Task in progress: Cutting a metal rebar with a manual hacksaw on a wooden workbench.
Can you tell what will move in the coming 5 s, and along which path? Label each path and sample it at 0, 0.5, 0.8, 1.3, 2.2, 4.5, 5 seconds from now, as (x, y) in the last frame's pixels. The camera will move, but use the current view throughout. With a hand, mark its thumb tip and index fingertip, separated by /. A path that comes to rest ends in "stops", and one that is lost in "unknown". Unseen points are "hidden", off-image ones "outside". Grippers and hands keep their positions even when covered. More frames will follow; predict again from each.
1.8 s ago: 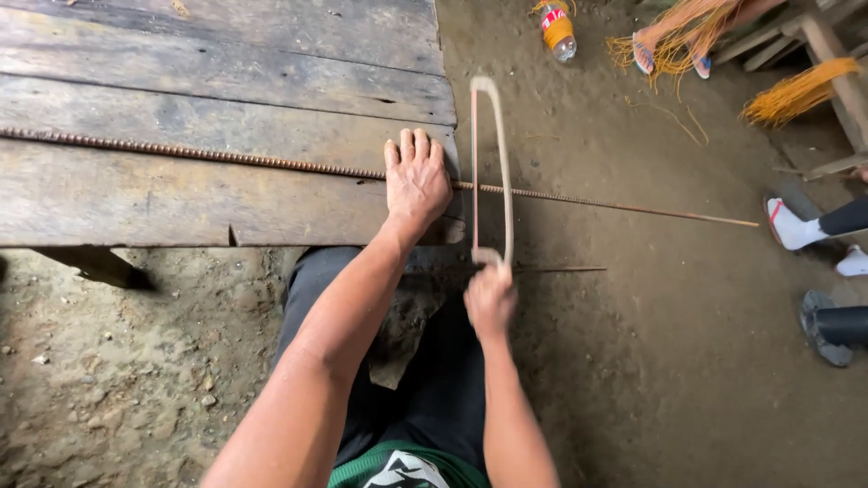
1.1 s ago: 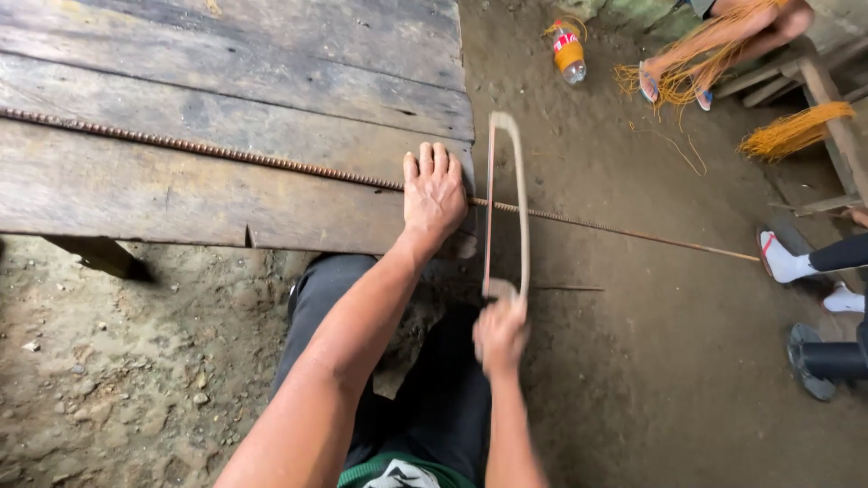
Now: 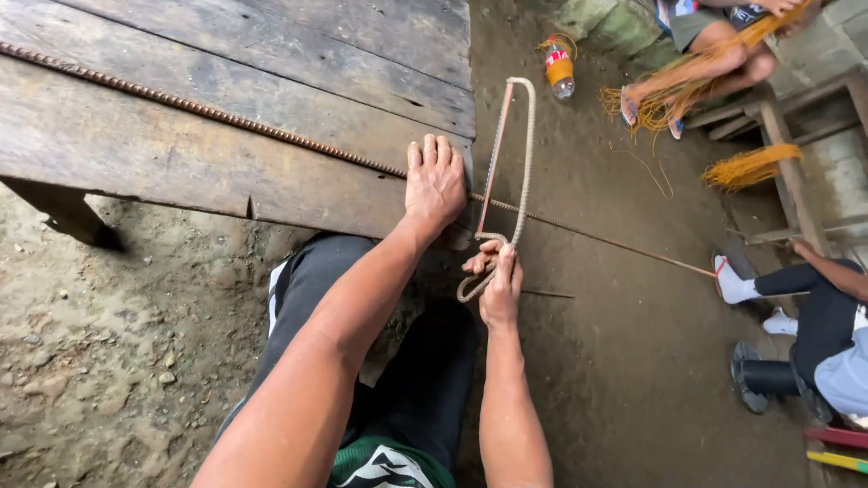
hacksaw with bent metal frame: (510, 182) (491, 298) (501, 211) (496, 294) (505, 232) (503, 161) (471, 277)
right hand: (511, 247)/(485, 252) (501, 387)/(473, 403) (512, 295)/(485, 310) (510, 376)/(480, 404) (522, 322)/(495, 338) (494, 246)/(470, 247) (469, 373)/(458, 376)

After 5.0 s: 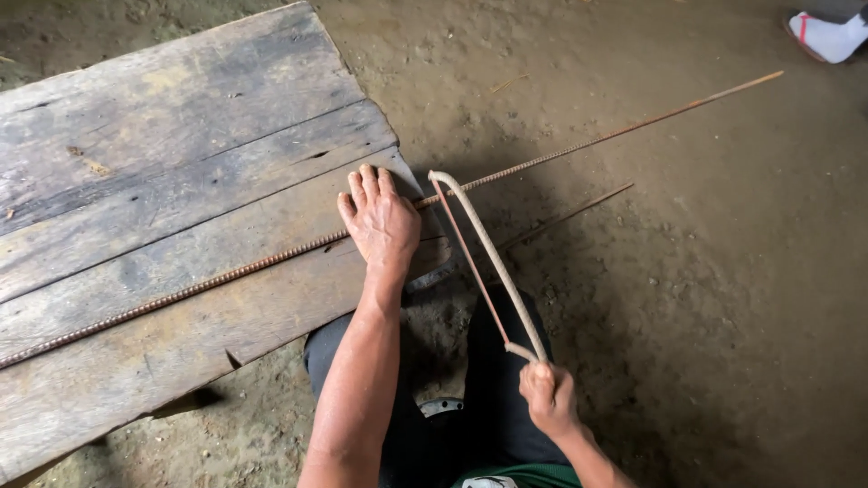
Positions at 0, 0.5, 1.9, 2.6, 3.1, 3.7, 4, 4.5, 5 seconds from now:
hacksaw with bent metal frame: (483, 268) (453, 198) (443, 149) (432, 147) (506, 265) (488, 241) (455, 178) (519, 274) (420, 144)
right hand: (532, 362)/(524, 369) (502, 293)/(506, 299) (480, 224)/(457, 234) (490, 223)/(478, 264) (581, 363)/(568, 393) (551, 339)/(546, 372) (523, 263)/(521, 297) (600, 380)/(573, 420) (485, 221)/(481, 265)

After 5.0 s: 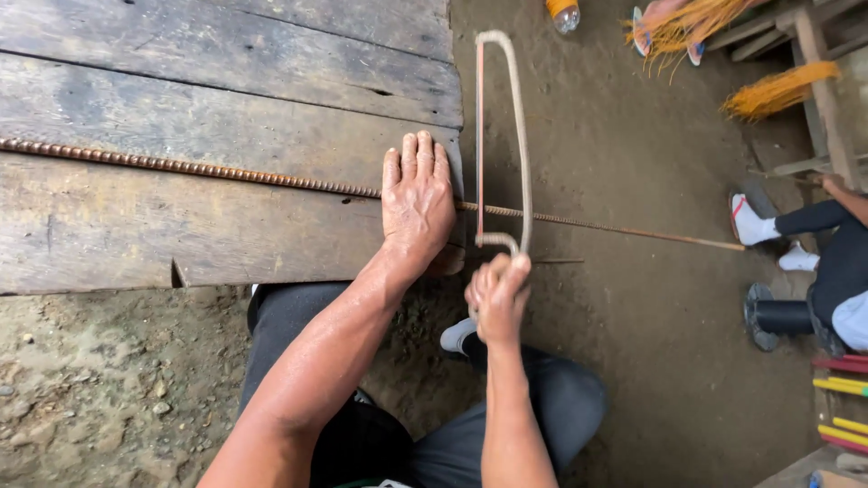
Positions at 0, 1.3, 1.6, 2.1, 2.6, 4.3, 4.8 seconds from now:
hacksaw with bent metal frame: (503, 155) (502, 159) (504, 255) (508, 142) (508, 271) (511, 146) (489, 220)
right hand: (526, 263)/(495, 300) (525, 271)/(490, 299) (528, 371)/(493, 398) (517, 262)/(482, 288) (524, 382)/(497, 410) (525, 225)/(490, 269) (500, 334)/(480, 348)

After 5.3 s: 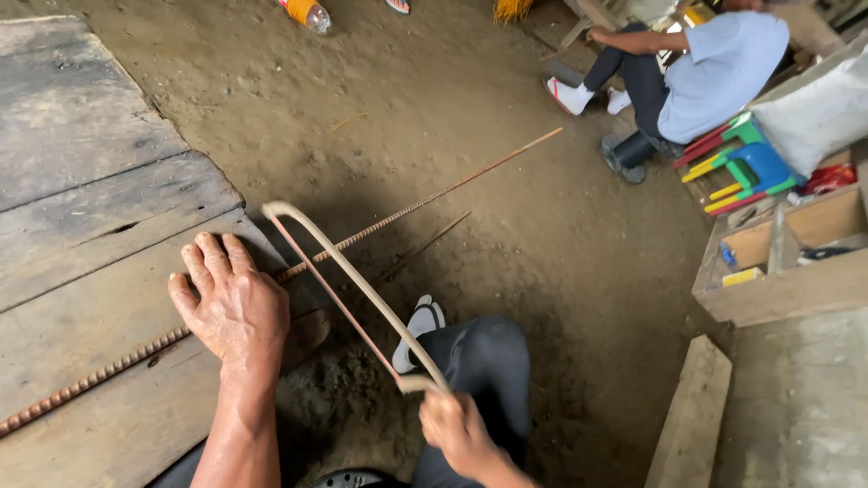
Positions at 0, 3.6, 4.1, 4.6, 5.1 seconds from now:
hacksaw with bent metal frame: (358, 301) (355, 286) (290, 212) (344, 259) (380, 320)
right hand: (443, 398)/(446, 423) (419, 378)/(423, 398) (369, 285)/(372, 326) (424, 348)/(417, 378) (456, 410)/(451, 442)

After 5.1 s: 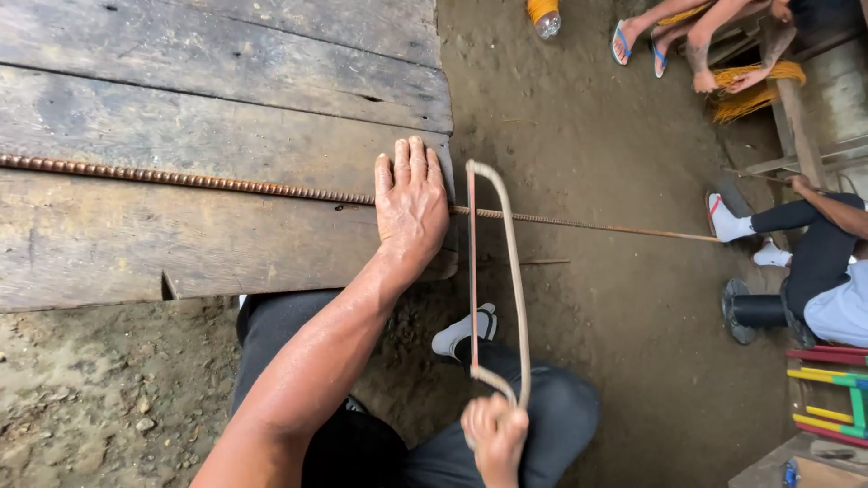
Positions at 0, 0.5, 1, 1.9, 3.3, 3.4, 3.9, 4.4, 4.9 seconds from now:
hacksaw with bent metal frame: (496, 290) (500, 193) (496, 207) (495, 143) (489, 152) (488, 152) (494, 197) (498, 297) (508, 153)
right hand: (517, 405)/(491, 427) (497, 313)/(468, 330) (512, 318)/(496, 343) (522, 233)/(490, 273) (525, 234)/(494, 277) (523, 227)/(495, 272) (519, 301)/(502, 329) (520, 415)/(494, 443) (518, 247)/(484, 282)

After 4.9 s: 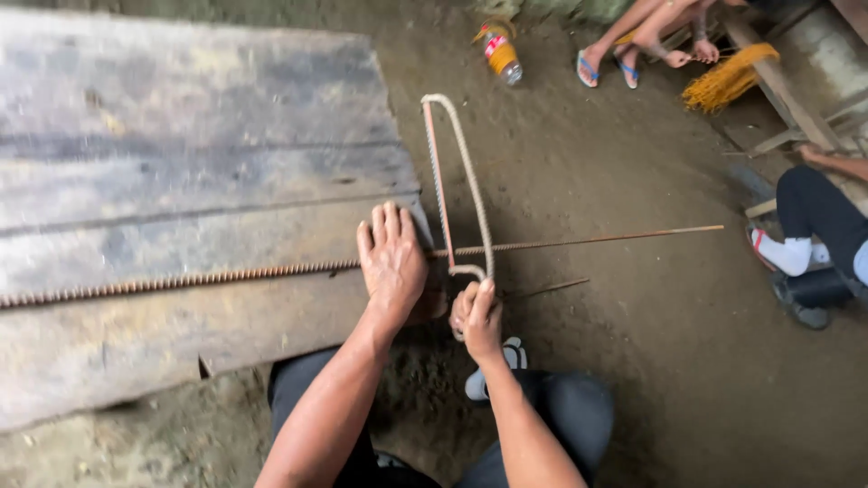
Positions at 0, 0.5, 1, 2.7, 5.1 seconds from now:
hacksaw with bent metal frame: (460, 201) (465, 207) (458, 199) (463, 265) (459, 249)
right hand: (488, 279)/(468, 317) (473, 296)/(460, 308) (459, 277)/(449, 296) (488, 357)/(463, 346) (486, 340)/(484, 372)

